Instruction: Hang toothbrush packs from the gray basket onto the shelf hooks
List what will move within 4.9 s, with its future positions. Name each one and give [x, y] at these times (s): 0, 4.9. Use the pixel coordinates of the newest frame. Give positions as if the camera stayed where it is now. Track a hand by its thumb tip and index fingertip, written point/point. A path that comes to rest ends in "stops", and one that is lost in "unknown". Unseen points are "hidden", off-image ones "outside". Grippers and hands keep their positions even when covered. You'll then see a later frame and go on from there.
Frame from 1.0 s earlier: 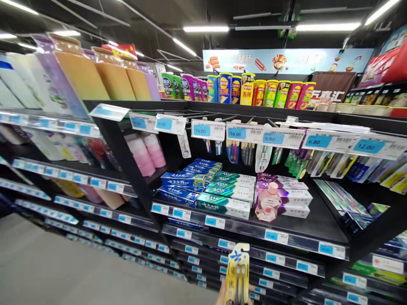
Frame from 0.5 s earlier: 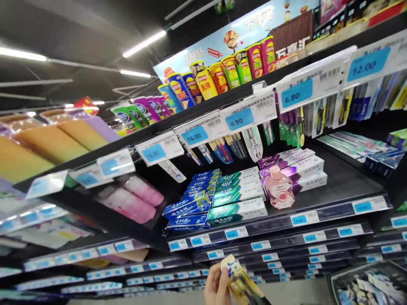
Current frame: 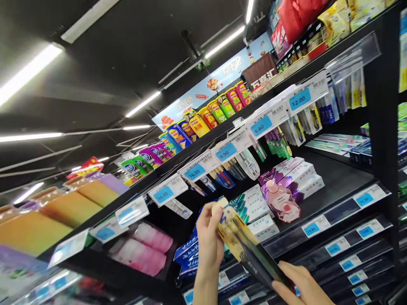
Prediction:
left hand: [220, 209]/[219, 209] outside

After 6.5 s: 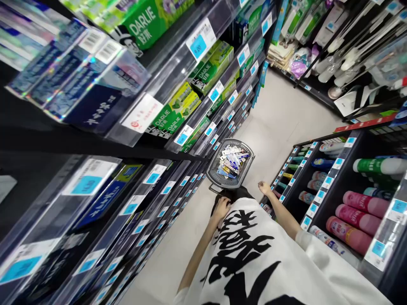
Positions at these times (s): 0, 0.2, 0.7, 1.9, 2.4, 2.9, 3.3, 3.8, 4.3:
light blue and white toothbrush pack: hidden hidden hidden hidden [232, 159] [233, 159] [234, 161] [231, 167] hidden
left hand: [229, 205]/[231, 202] [218, 205]/[221, 203] [220, 187]/[222, 187] [230, 170]/[229, 170] [225, 170]/[224, 170] unknown
right hand: [256, 185]/[257, 185] [249, 180]/[248, 179] [233, 173]/[232, 171] [227, 179]/[225, 179] [236, 163]/[234, 162] [235, 165]/[235, 164] [232, 169]/[234, 169] [230, 176]/[231, 176] [231, 172]/[234, 166]

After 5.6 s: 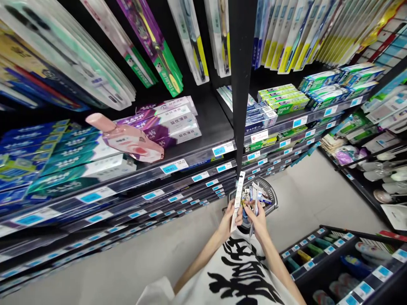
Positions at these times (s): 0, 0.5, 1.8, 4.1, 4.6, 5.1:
purple and white toothbrush pack: [254, 206] [259, 211] [265, 219] [272, 217] [265, 216] [259, 213]
light blue and white toothbrush pack: [238, 201] [241, 208] [252, 217] [268, 226] [251, 207] [250, 205]
left hand: [236, 206]/[238, 202] [238, 209]/[248, 214] [252, 223]/[251, 218] [253, 242]/[259, 238] [250, 224]/[250, 215] [249, 220]/[250, 212]
right hand: [246, 207]/[249, 204] [248, 211]/[253, 206] [257, 216]/[260, 212] [270, 212]/[266, 210] [268, 210]/[260, 207] [262, 209]/[261, 210]

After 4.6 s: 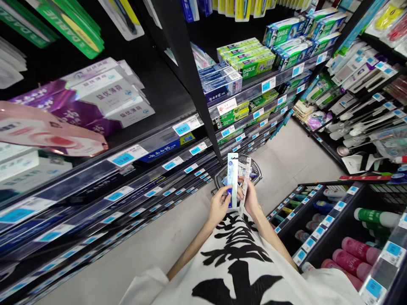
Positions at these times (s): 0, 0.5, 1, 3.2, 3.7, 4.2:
light blue and white toothbrush pack: [232, 180] [231, 179] [232, 179] hidden hidden [221, 177]

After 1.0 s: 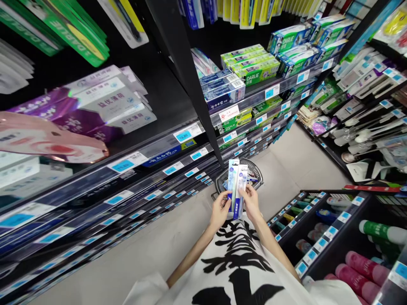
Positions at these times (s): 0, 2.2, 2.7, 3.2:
light blue and white toothbrush pack: [232, 186] hidden hidden [220, 186]

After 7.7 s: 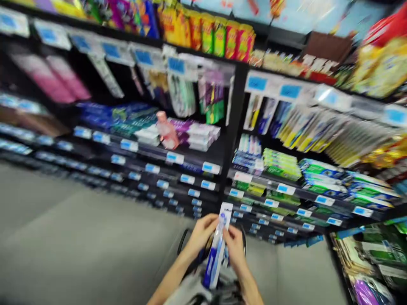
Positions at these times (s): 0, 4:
purple and white toothbrush pack: [218, 245] [173, 249]
left hand: [221, 224]/[222, 224] [172, 241]/[177, 242]
right hand: [219, 230]/[213, 233] [248, 133]/[266, 123]

